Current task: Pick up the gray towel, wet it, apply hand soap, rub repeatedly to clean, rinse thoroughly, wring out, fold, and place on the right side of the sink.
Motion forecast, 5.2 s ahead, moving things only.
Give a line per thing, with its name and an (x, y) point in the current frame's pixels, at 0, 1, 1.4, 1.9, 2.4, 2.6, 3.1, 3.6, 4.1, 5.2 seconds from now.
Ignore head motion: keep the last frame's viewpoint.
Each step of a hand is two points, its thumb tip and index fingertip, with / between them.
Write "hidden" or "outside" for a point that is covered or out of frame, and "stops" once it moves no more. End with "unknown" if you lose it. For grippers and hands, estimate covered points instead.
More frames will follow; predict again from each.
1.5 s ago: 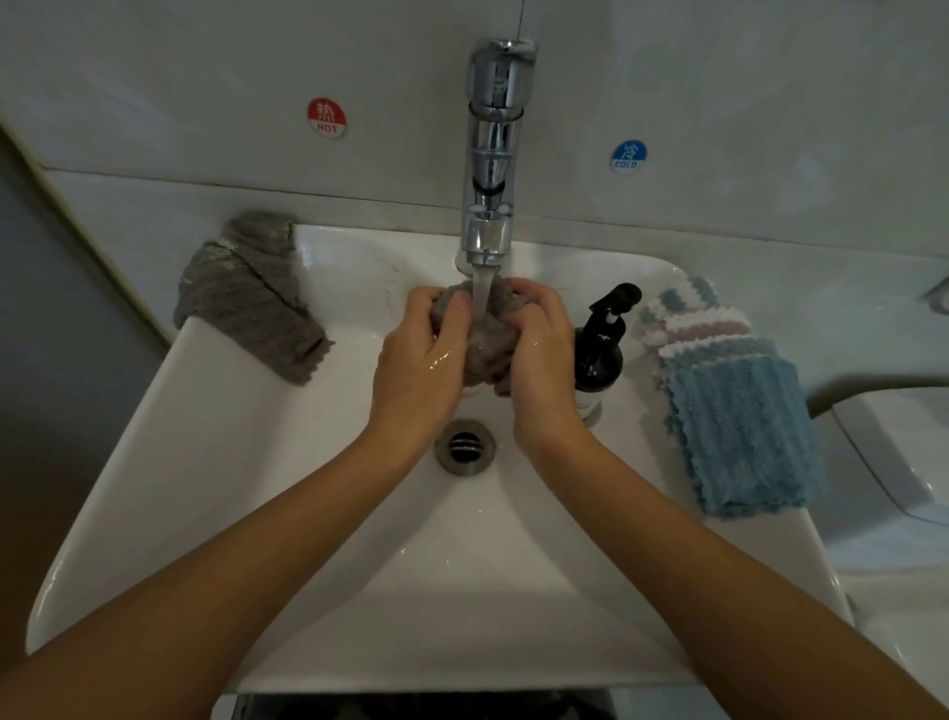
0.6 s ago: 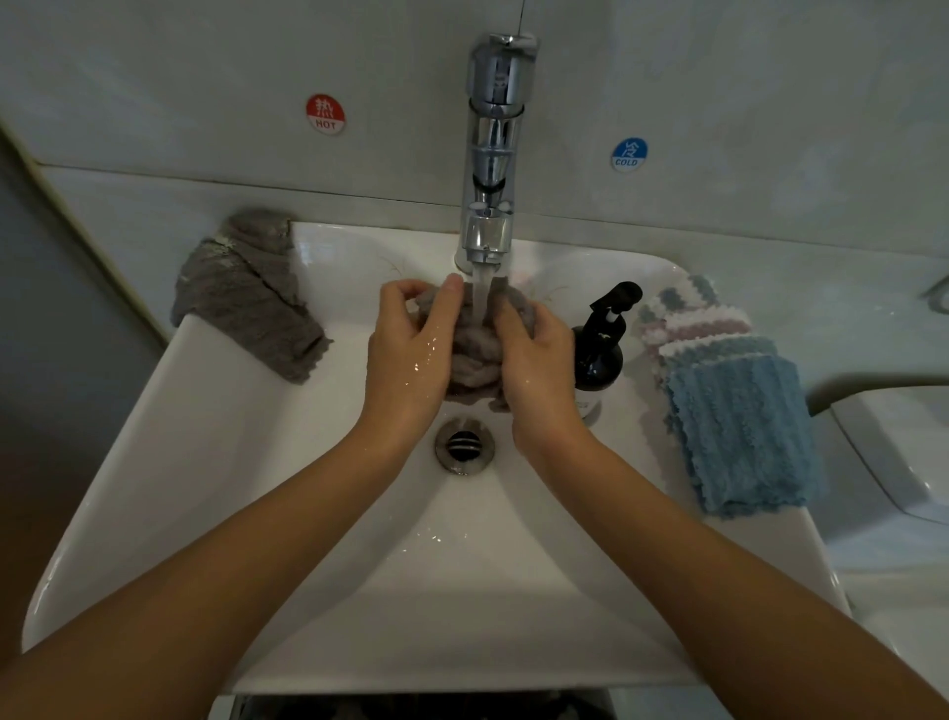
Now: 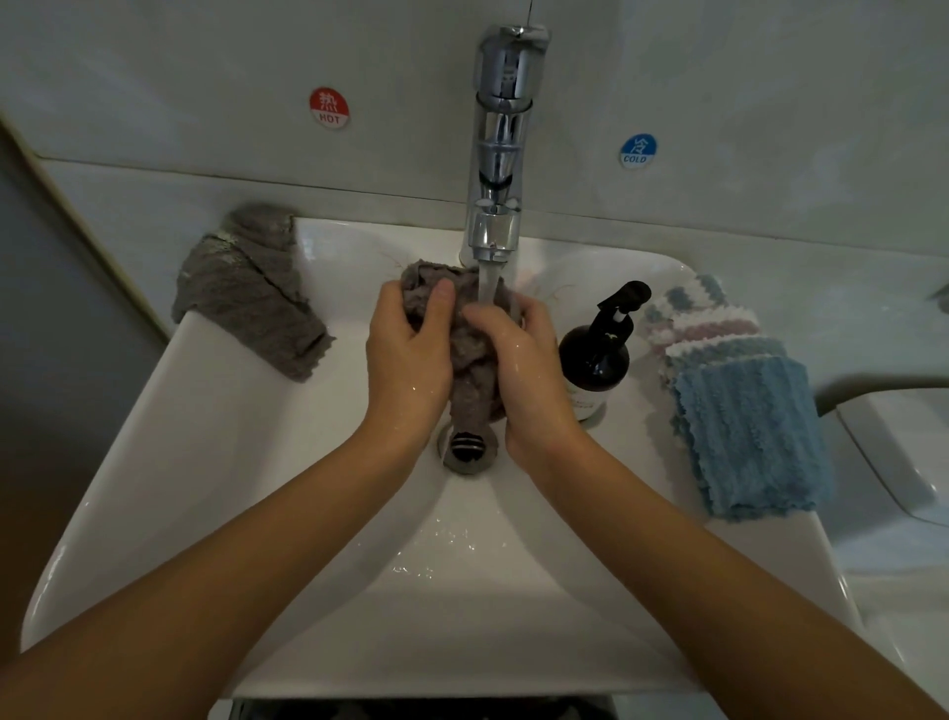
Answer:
gray striped towel: (469, 338) (485, 321) (502, 326) (489, 329) (487, 376) (482, 380) (473, 319) (490, 321) (458, 311) (491, 369)
left hand: (441, 278)/(443, 287) (461, 315)/(465, 269) (487, 279)/(492, 307) (482, 291)/(485, 292) (479, 296)/(492, 347) (473, 305)/(486, 356) (450, 285)/(457, 271) (491, 299)/(478, 268) (418, 286)/(433, 278) (465, 321)/(495, 358)
right hand: (462, 306)/(482, 293) (514, 273)/(486, 296) (523, 270)/(514, 286) (509, 280)/(490, 304) (496, 310)/(482, 345) (500, 322)/(488, 353) (472, 305)/(484, 265) (503, 295)/(495, 278) (447, 308)/(482, 273) (494, 327)/(489, 357)

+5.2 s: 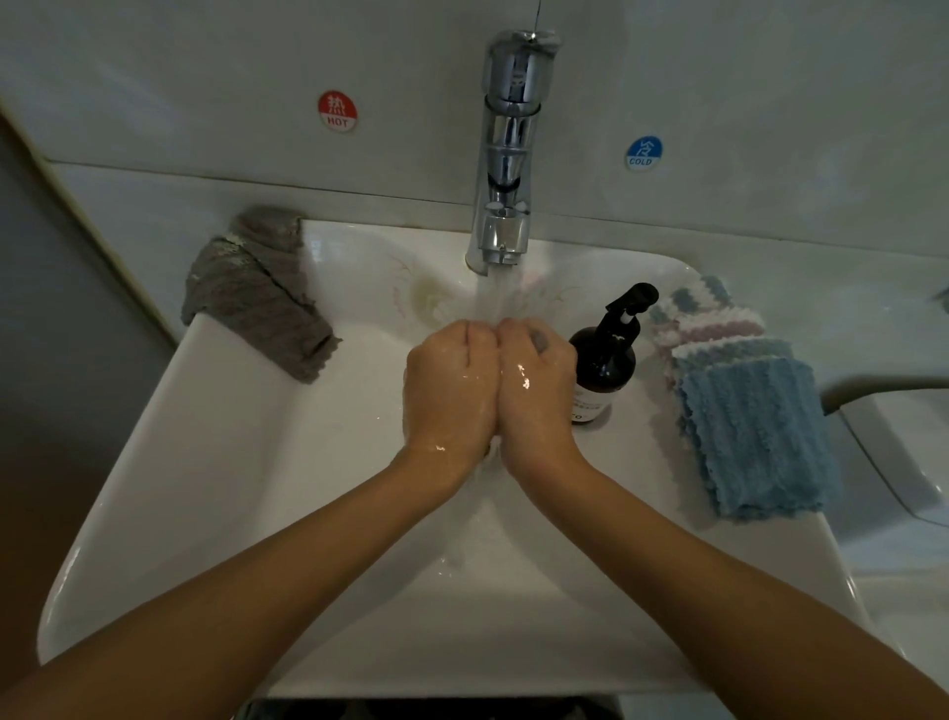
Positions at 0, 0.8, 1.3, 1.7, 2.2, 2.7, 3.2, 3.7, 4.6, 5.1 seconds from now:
gray striped towel: (500, 371) (492, 339) (473, 335) (498, 382) (474, 377) (471, 380) (476, 371) (484, 329) (491, 358) (486, 335)
left hand: (474, 323)/(503, 360) (472, 294)/(465, 298) (489, 305)/(491, 333) (479, 316)/(508, 367) (442, 300)/(457, 358) (452, 305)/(455, 363) (445, 294)/(450, 352) (474, 317)/(455, 281) (489, 319)/(496, 363) (466, 287)/(470, 290)
right hand: (502, 329)/(498, 359) (507, 297)/(507, 295) (502, 295)/(468, 322) (493, 329)/(477, 344) (473, 314)/(478, 306) (535, 114)/(523, 3) (535, 264)/(555, 203) (501, 307)/(495, 281) (511, 316)/(497, 347) (490, 298)/(485, 302)

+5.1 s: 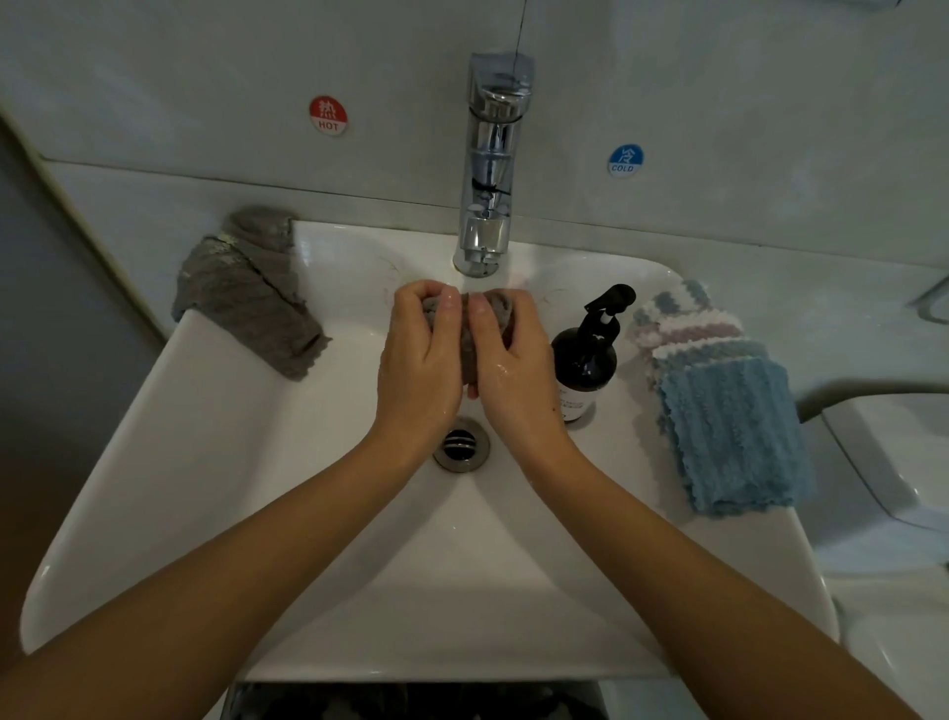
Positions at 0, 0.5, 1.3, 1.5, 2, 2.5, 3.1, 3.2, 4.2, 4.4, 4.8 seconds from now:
gray striped towel: (469, 333) (473, 328) (484, 388) (483, 387) (485, 389) (471, 355) (484, 311) (483, 311) (480, 296) (458, 297) (477, 276)
left hand: (449, 285)/(454, 289) (455, 305)/(468, 294) (468, 320)/(480, 382) (465, 323)/(473, 381) (465, 319)/(477, 376) (467, 273)/(488, 333) (481, 305)/(481, 250) (482, 315)/(474, 309) (445, 195)/(453, 195) (464, 167)/(466, 174) (403, 131)/(379, 146)
right hand: (472, 297)/(468, 301) (502, 278)/(473, 299) (487, 337)/(484, 366) (485, 343)/(483, 370) (475, 342)/(467, 362) (484, 296)/(467, 326) (510, 252)/(495, 245) (516, 253)/(504, 251) (600, 182)/(553, 183) (558, 210)/(528, 224) (586, 182)/(562, 195)

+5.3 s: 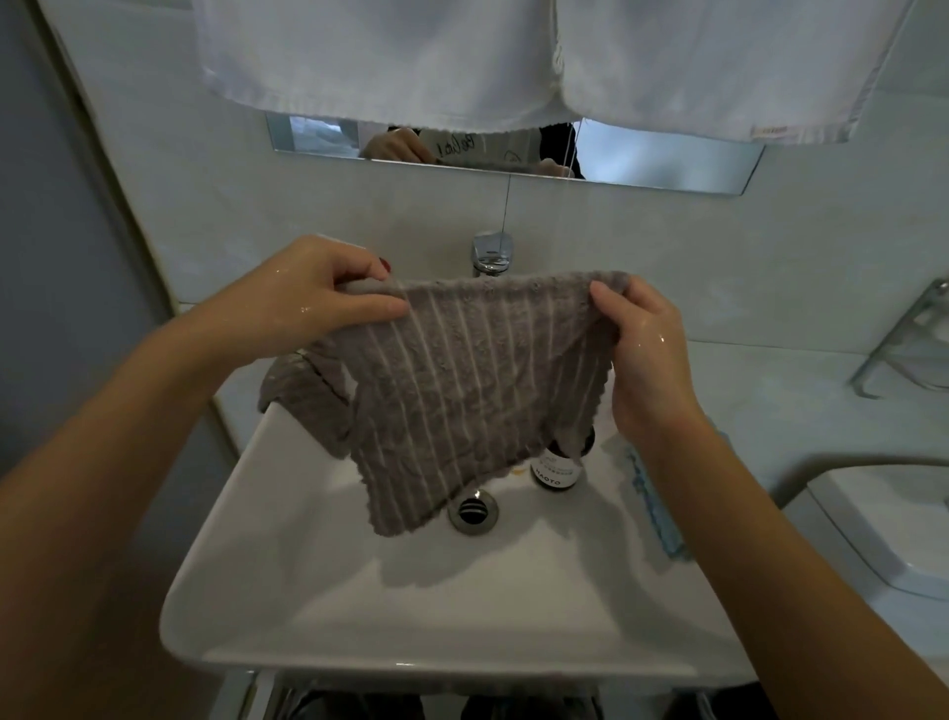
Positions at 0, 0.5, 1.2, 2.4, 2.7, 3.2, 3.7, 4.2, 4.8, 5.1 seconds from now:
gray striped towel: (467, 383) (481, 371) (460, 404) (481, 414) (477, 410) (490, 406) (498, 380) (481, 400) (488, 388) (479, 365)
left hand: (405, 301)/(398, 315) (381, 289)/(378, 309) (413, 285)/(412, 308) (478, 322)/(494, 308) (461, 321)/(490, 304) (477, 350)/(500, 302) (441, 338)/(449, 333) (432, 273)/(433, 270) (429, 312)/(463, 272) (446, 291)/(472, 263)
right hand: (590, 287)/(575, 286) (606, 299)/(595, 292) (570, 296)/(559, 302) (503, 320)/(488, 310) (514, 326)/(504, 303) (523, 320)/(507, 315) (560, 286)/(547, 299) (569, 292)/(551, 293) (542, 318)/(526, 282) (558, 318)/(547, 281)

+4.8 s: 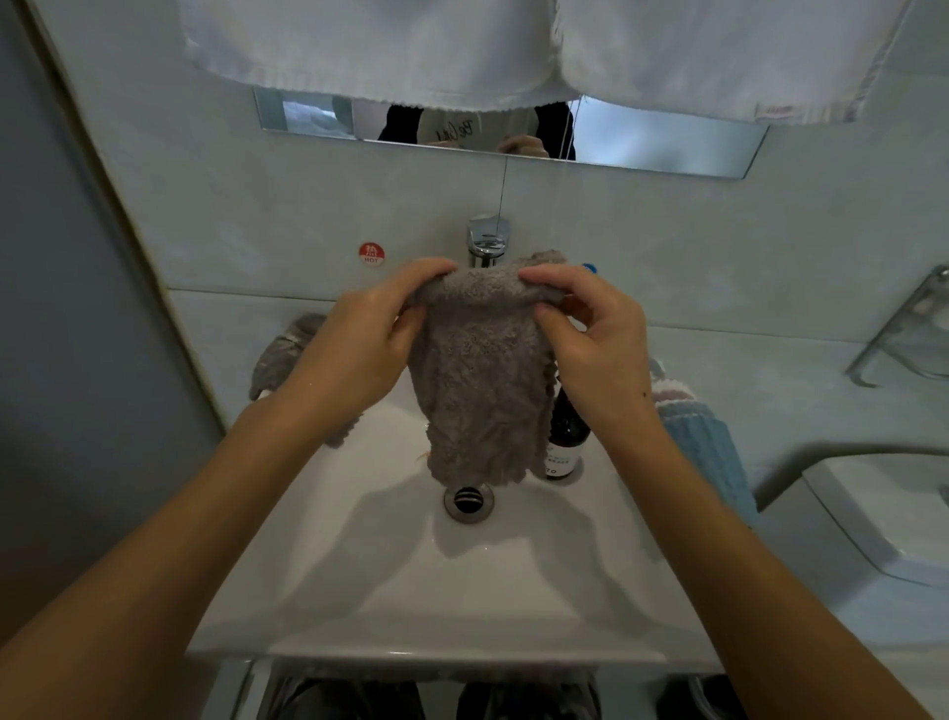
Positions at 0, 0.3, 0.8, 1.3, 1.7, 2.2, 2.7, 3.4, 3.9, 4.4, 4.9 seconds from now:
gray striped towel: (483, 374) (474, 351) (448, 372) (444, 364) (442, 379) (463, 378) (480, 368) (648, 462) (747, 465) (736, 503) (735, 492)
left hand: (423, 296)/(458, 255) (440, 274)/(467, 244) (442, 300)/(471, 230) (411, 304)/(442, 243) (411, 291)/(448, 264) (408, 299)/(434, 287) (432, 329)/(442, 309) (642, 368)/(656, 355) (695, 411)/(701, 421) (702, 461)/(691, 460) (666, 450)/(689, 444)
right hand: (539, 302)/(522, 265) (555, 303)/(544, 264) (501, 322)/(496, 295) (500, 336)/(529, 288) (497, 345)/(498, 336) (515, 337)/(512, 301) (534, 332)/(533, 329) (657, 377)/(653, 412) (752, 396)/(731, 422) (758, 440)/(729, 461) (782, 440)/(772, 415)

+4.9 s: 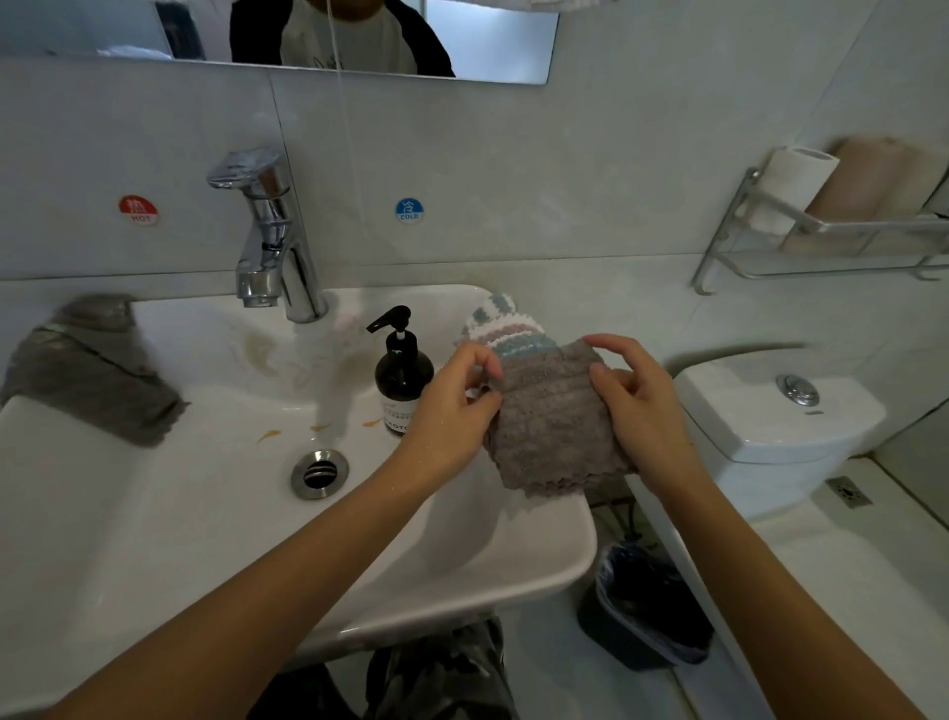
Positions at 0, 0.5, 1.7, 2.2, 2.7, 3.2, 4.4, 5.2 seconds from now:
gray striped towel: (555, 419) (543, 429) (520, 426) stops
gray stained towel: (92, 370) (92, 370) (92, 370) (125, 373) (178, 328) (305, 380) (309, 418) (278, 400)
chrome faucet handle: (249, 169) (249, 169) (249, 169) (249, 169) (249, 169) (240, 166) (233, 165) (220, 165)
left hand: (492, 388)/(503, 377) (527, 407)/(510, 361) (198, 395)/(194, 351) (94, 349)/(64, 360) (156, 320)/(143, 307) (287, 368)/(285, 358) (290, 403)/(292, 385) (244, 395)/(257, 355)
right hand: (597, 358)/(584, 335) (558, 384)/(568, 340) (248, 395)/(260, 383) (219, 406)/(230, 413) (209, 369)/(229, 360) (210, 250)/(235, 186) (220, 139)/(223, 131) (286, 292)/(286, 271)

